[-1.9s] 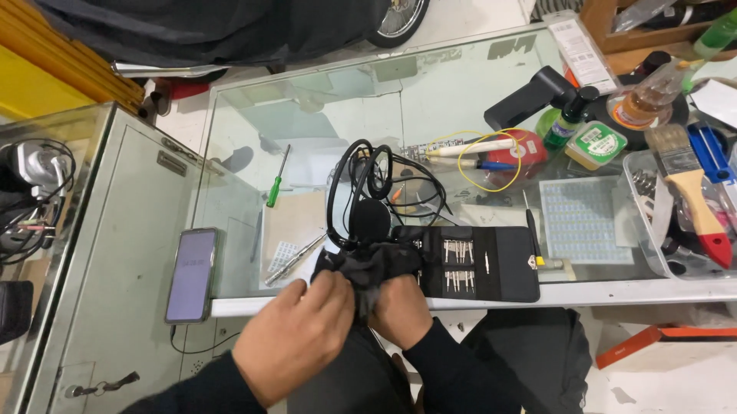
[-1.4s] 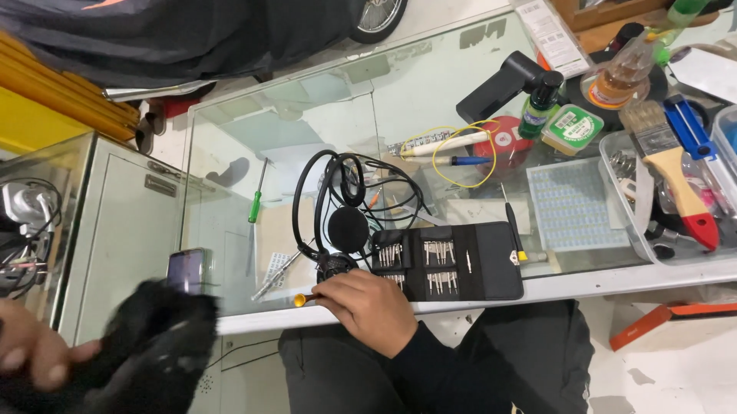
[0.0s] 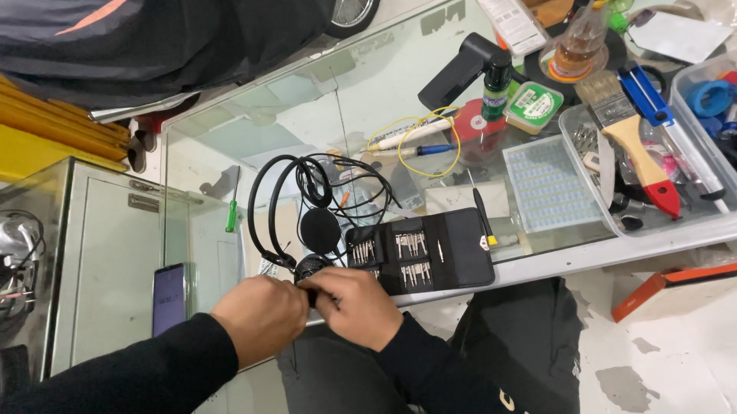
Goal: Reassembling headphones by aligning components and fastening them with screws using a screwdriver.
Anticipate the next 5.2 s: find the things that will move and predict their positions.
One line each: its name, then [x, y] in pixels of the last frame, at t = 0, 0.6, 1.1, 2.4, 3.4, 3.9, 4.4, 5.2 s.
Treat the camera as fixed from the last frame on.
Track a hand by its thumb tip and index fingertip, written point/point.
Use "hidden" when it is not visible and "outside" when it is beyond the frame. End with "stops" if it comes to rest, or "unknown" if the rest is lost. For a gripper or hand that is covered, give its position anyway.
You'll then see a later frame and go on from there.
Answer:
black cloth: hidden [295, 314] [280, 307] [305, 284] [288, 283] [316, 312] [296, 292] [292, 322]
black wired headphones: [306, 224] [301, 226] [254, 218] [248, 242] [246, 236] [245, 240] [247, 239] [248, 235]
copper precision screwdriver: hidden hidden [275, 281] [298, 272] [277, 279] [280, 282] [283, 285] [277, 279]
left hand: [284, 305]/[271, 313] [267, 305]/[264, 310] [267, 297]/[250, 300] [289, 277]/[275, 286] [259, 291]/[262, 274] [297, 286]/[284, 303] [273, 303]/[272, 290] [285, 291]/[283, 310]
right hand: [325, 295]/[303, 288] [331, 290]/[330, 263] [298, 252]/[305, 258] [301, 228]/[292, 243] [292, 233]/[284, 243] [295, 233]/[292, 243] [291, 239]/[283, 244] [278, 251]/[273, 255]

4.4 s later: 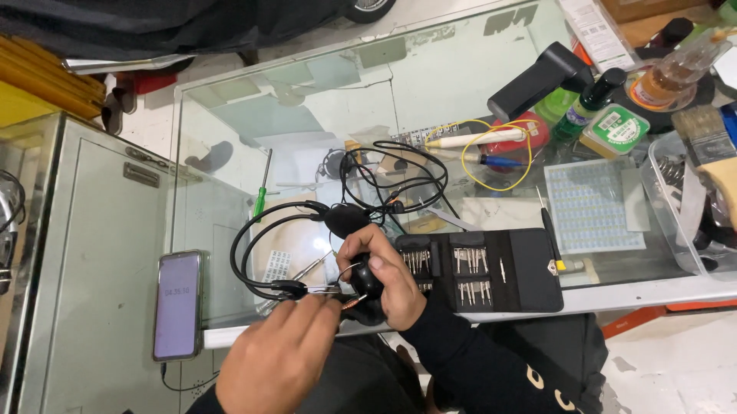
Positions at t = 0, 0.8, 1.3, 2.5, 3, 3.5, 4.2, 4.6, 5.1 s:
black cloth: [363, 314] [348, 345] [359, 308] [357, 309] [369, 318] [322, 338] [330, 292] [237, 287] [258, 253]
black wired headphones: [317, 251] [320, 247] [311, 249] [312, 257] [312, 250] [316, 234] [300, 234] [324, 223] [318, 228]
copper precision screwdriver: [347, 305] [343, 299] [341, 295] hidden hidden hidden hidden [354, 232] [346, 241]
left hand: [335, 325]/[335, 309] [340, 307]/[338, 330] [333, 317]/[338, 296] [337, 303]/[336, 294] [353, 304]/[339, 307] [308, 310]/[317, 323] [301, 298]/[303, 280] [191, 303]/[172, 311] [239, 295]/[226, 265]
right hand: [373, 257]/[353, 258] [361, 271]/[342, 271] [368, 253]/[350, 255] [376, 251]/[359, 252] [372, 246]/[356, 254] [374, 255]/[359, 247] [348, 255]/[332, 256] [398, 221]/[381, 222] [385, 227]/[366, 228]

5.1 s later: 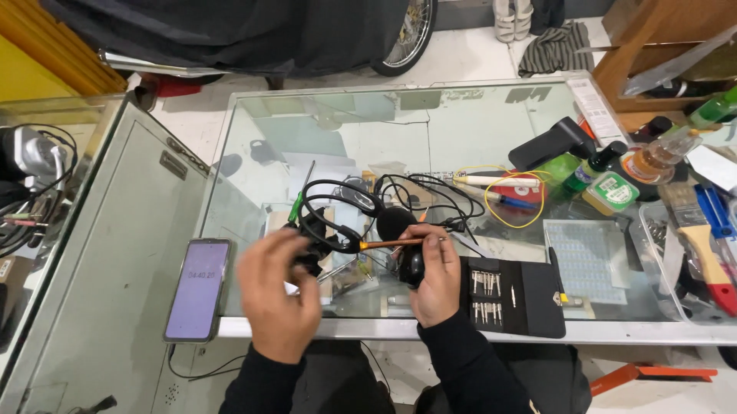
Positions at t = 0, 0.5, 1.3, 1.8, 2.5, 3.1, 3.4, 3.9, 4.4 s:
black wired headphones: [371, 228] [377, 232] [356, 236] [348, 243] stops
copper precision screwdriver: [394, 243] [378, 264] [371, 287] [372, 289] [366, 298] [369, 296] [370, 295] [371, 297] [364, 295]
left hand: [303, 270]/[301, 241] [365, 273]/[365, 265] [363, 281]/[363, 292] [361, 291]/[364, 287] [363, 298]/[346, 311] [367, 298]/[344, 311] [366, 297]/[340, 316] [369, 295]/[347, 312] [370, 302]/[355, 302]
right hand: [430, 235]/[413, 234] [442, 253]/[421, 242] [434, 253]/[410, 236] [411, 257]/[391, 239] [405, 260]/[383, 240] [403, 257]/[382, 238] [406, 255]/[383, 236] [410, 254]/[385, 235] [404, 250]/[382, 233]

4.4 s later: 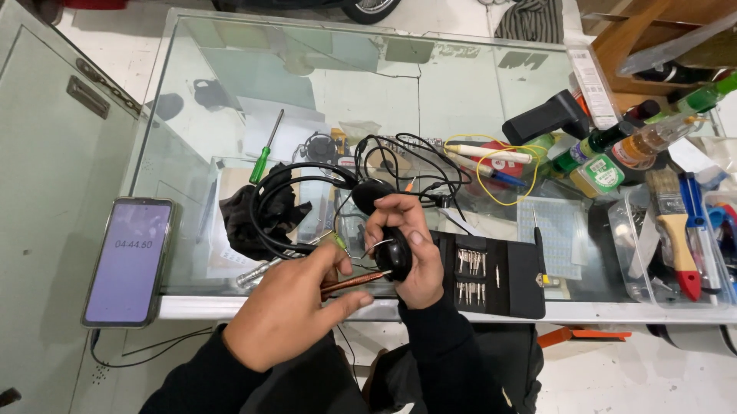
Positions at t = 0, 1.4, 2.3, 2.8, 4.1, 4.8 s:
black wired headphones: [340, 216] [316, 206] [322, 202] [324, 201] [324, 204] [333, 198]
copper precision screwdriver: [352, 282] [339, 275] [343, 259] [354, 246] [364, 241] [366, 253]
left hand: [360, 290]/[341, 289] [346, 281]/[328, 283] [346, 261]/[330, 272] [351, 258]/[344, 259] [345, 246]/[346, 249] [368, 254]/[343, 282]
right hand: [412, 235]/[381, 212] [368, 217]/[336, 192] [404, 189]/[370, 172] [411, 182]/[373, 164] [393, 196]/[374, 183] [398, 213]/[377, 198]

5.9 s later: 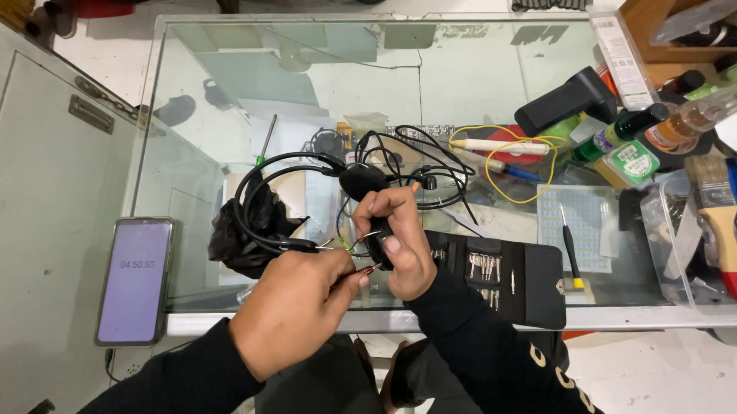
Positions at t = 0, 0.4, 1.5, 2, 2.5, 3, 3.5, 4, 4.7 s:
black wired headphones: [325, 205] [328, 208] [345, 200] [332, 187] [332, 187] [332, 187] [332, 187] [332, 187] [378, 174]
copper precision screwdriver: [359, 273] [370, 267] [348, 285] [330, 323] [380, 372] [399, 378] [402, 382] [352, 369] [291, 353]
left hand: [362, 278]/[335, 294] [367, 272]/[356, 295] [340, 300]/[345, 289] [316, 335]/[344, 354] [370, 387]/[375, 383] [390, 379]/outside [392, 392]/[408, 413] unknown
right hand: [390, 237]/[375, 216] [398, 228]/[382, 208] [395, 233]/[379, 182] [336, 306]/[319, 290] [390, 356]/[380, 348] [399, 370]/[377, 378] [416, 361]/[402, 361] [457, 291]/[448, 282] [390, 250]/[397, 216]

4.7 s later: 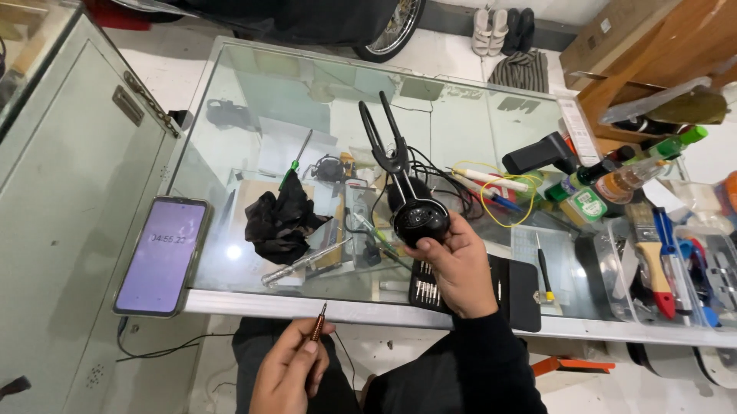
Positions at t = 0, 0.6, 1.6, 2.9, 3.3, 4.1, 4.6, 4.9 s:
black cloth: [281, 223] [281, 223] [281, 223] [281, 223] [281, 223] [281, 223] [297, 205] [276, 189]
black wired headphones: [405, 184] [452, 183] [463, 180] [493, 186] [496, 186] [513, 211] [516, 205] [514, 204]
copper precision screwdriver: [317, 329] hidden [354, 237] [444, 219] [438, 223] [436, 239] [416, 243] [416, 243]
left hand: [310, 336]/[333, 333] [309, 298]/[292, 327] [353, 248]/[356, 228] [430, 231]/[433, 234] [426, 236]/[428, 242] [436, 248]/[437, 227] [323, 220]/[318, 193] [270, 181]/[268, 176]
right hand: [418, 239]/[422, 216] [437, 241]/[457, 218] [445, 235]/[443, 192] [443, 232]/[464, 199] [461, 235]/[462, 207] [440, 239]/[454, 235] [443, 231]/[456, 231] [442, 231]/[455, 231]

